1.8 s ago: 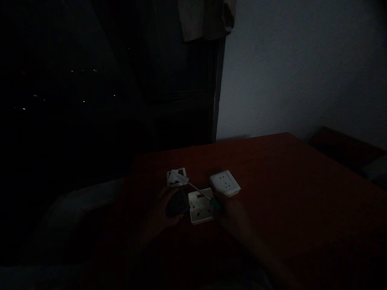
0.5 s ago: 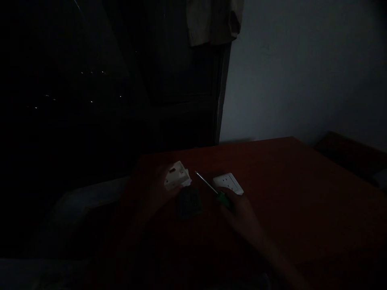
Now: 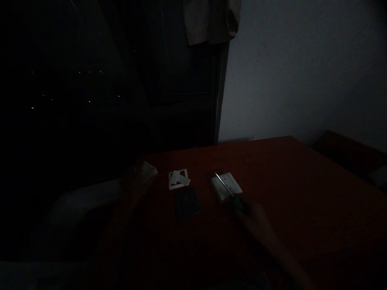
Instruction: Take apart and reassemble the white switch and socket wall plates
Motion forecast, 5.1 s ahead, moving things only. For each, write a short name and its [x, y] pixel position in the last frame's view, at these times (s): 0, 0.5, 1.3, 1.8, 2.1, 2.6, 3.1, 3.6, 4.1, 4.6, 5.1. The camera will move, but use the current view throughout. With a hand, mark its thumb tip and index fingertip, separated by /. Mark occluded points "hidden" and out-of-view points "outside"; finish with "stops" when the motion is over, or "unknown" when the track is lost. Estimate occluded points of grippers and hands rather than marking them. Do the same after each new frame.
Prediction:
green-handled screwdriver: [233, 197] [240, 187] [239, 185] [222, 192] [222, 193] [221, 194] [210, 196] [203, 193] stops
dark switch base: [187, 203] [190, 202] [192, 204] [194, 202] [194, 205] [194, 205] [194, 205] [194, 206] [193, 206] [193, 209] [193, 209]
white switch rocker: [175, 177] [175, 177] [175, 177] [175, 177] [178, 177] [175, 176] [197, 198] [197, 200] [198, 204] [199, 208] [199, 207]
left hand: [154, 174]/[145, 163] [193, 210]/[193, 190] [195, 216]/[196, 193] [195, 203]/[195, 185] [179, 184]/[184, 170] [177, 182]/[182, 170] [200, 208]/[202, 189] [198, 209]/[202, 192] [195, 202]/[194, 192] [195, 201]/[194, 195] [194, 201]/[194, 195]
right hand: [235, 207]/[230, 200] [240, 194]/[238, 186] [239, 193]/[237, 183] [225, 202]/[220, 190] [225, 204]/[220, 192] [224, 205]/[219, 193] [210, 205]/[208, 207] [202, 201]/[199, 201] [203, 202]/[202, 202] stops

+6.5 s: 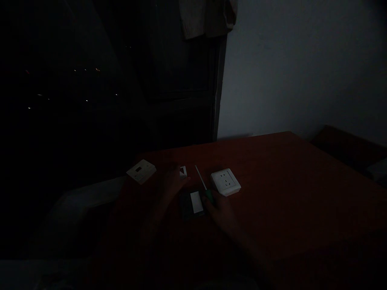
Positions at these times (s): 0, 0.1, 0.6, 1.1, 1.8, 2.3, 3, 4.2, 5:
white switch rocker: hidden hidden [185, 196] [187, 205] [188, 208] [188, 207] [188, 209] [187, 205] [190, 206]
white switch frame: [180, 173] [180, 173] [180, 173] [180, 173] [180, 173] [180, 173] [180, 173] [176, 176] [187, 195]
left hand: [188, 178]/[182, 170] [188, 178]/[184, 169] [189, 204]/[192, 186] [190, 213]/[193, 192] [185, 201]/[184, 194] [185, 201]/[185, 195] [185, 197]/[185, 197] [176, 186]/[176, 179] [188, 205]/[192, 204]
right hand: [204, 198]/[203, 202] [204, 198]/[203, 201] [204, 199]/[203, 201] [204, 199]/[203, 202] [190, 203]/[200, 197] [191, 204]/[201, 195] [193, 201]/[200, 196] [201, 199]/[202, 200] [204, 196]/[204, 201]

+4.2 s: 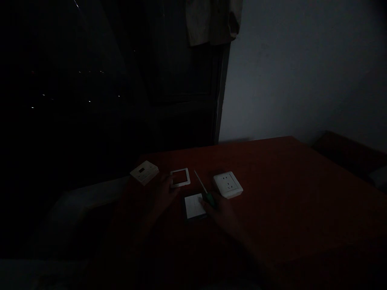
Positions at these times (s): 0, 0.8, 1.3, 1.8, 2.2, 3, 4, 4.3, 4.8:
green-handled screwdriver: [207, 193] [209, 193] [209, 193] [209, 193] [209, 193] [207, 194] [210, 197] [220, 201] [223, 201]
white switch rocker: [199, 205] [199, 206] [199, 204] [200, 204] [199, 204] [200, 204] [183, 197] [172, 196] [155, 194]
white switch rocker: [190, 207] [192, 208] [191, 205] [192, 208] [191, 208] [191, 208] [177, 200] [165, 199] [147, 198]
white switch frame: [180, 178] [190, 197] [195, 205] [196, 206] [196, 205] [195, 206] [181, 198] [169, 198] [151, 196]
left hand: [178, 188]/[179, 181] [191, 207]/[194, 207] [193, 218]/[195, 200] [197, 223]/[200, 193] [197, 221]/[199, 193] [197, 222]/[196, 193] [181, 202]/[179, 188] unknown
right hand: [203, 201]/[205, 203] [207, 198]/[207, 203] [207, 203]/[207, 203] [207, 202]/[207, 204] [207, 201]/[207, 204] [206, 202]/[206, 205] [211, 205]/[208, 206] [220, 211]/[217, 210] [223, 211]/[220, 209]

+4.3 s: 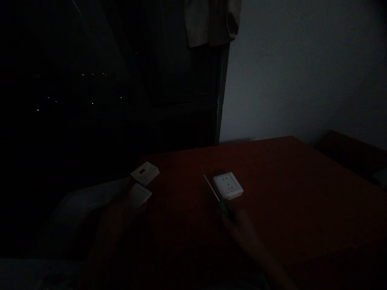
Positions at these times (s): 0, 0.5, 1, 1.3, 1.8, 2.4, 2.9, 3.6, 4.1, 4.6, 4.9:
green-handled screwdriver: [220, 202] [223, 202] [237, 192] [244, 179] [223, 191] [244, 232] [242, 236] [241, 235] [235, 231] [243, 230] [244, 225]
white switch rocker: [172, 197] [155, 195] [139, 193] stops
white switch rocker: [165, 200] [147, 199] [130, 197] stops
white switch frame: [169, 199] [151, 197] [134, 196] stops
white wall socket: [229, 185] [229, 185] [229, 185] [229, 185] [214, 197] [208, 198] [208, 198] [208, 198] [216, 204] stops
white socket frame: [229, 184] [229, 184] [229, 184] [229, 184] [214, 196] [209, 197] [209, 198] [209, 197] [218, 203] [209, 192] [193, 179]
right hand: [221, 212]/[217, 212] [223, 212]/[220, 210] [238, 200]/[234, 195] [244, 185]/[242, 183] [225, 197]/[220, 192] [255, 251]/[245, 225] [255, 260]/[242, 230] [259, 261]/[243, 229] [239, 239]/[230, 223] [249, 242]/[241, 223] [252, 237]/[245, 220]

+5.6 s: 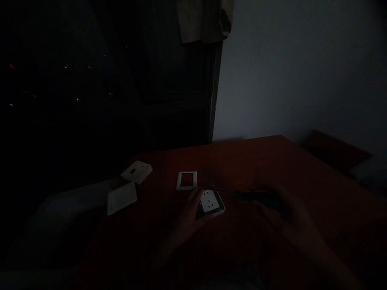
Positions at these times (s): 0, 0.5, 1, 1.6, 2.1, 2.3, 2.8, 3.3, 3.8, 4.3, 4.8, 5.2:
green-handled screwdriver: [239, 195] [235, 189] [222, 178] stops
right hand: [257, 201]/[254, 187] [242, 182]/[242, 177] [221, 167]/[219, 161] [223, 180]/[210, 167] [221, 177]/[213, 165] [220, 169]/[220, 165] [224, 179]/[212, 165] [227, 182]/[215, 168] [222, 176]/[219, 167] [226, 171]/[221, 165] [229, 179]/[215, 167] [227, 175]/[217, 165]

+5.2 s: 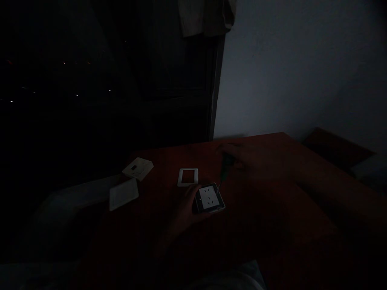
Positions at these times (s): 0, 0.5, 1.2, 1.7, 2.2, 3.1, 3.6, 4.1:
green-handled screwdriver: [224, 174] [224, 175] [225, 176] [224, 174] [226, 172] [232, 173] [242, 173] [239, 177]
left hand: [209, 214]/[202, 186] [208, 214]/[203, 185] [208, 214]/[203, 186] [212, 199]/[217, 188] [213, 192]/[218, 194] [217, 197]/[219, 195] [216, 194]/[218, 195] [225, 195]/[224, 188]
right hand: [228, 170]/[219, 160] [232, 176]/[216, 163] [228, 173]/[218, 161] [232, 172]/[217, 158] [229, 166]/[220, 161] [240, 165]/[228, 162] [252, 166]/[243, 162] [249, 172]/[239, 167]

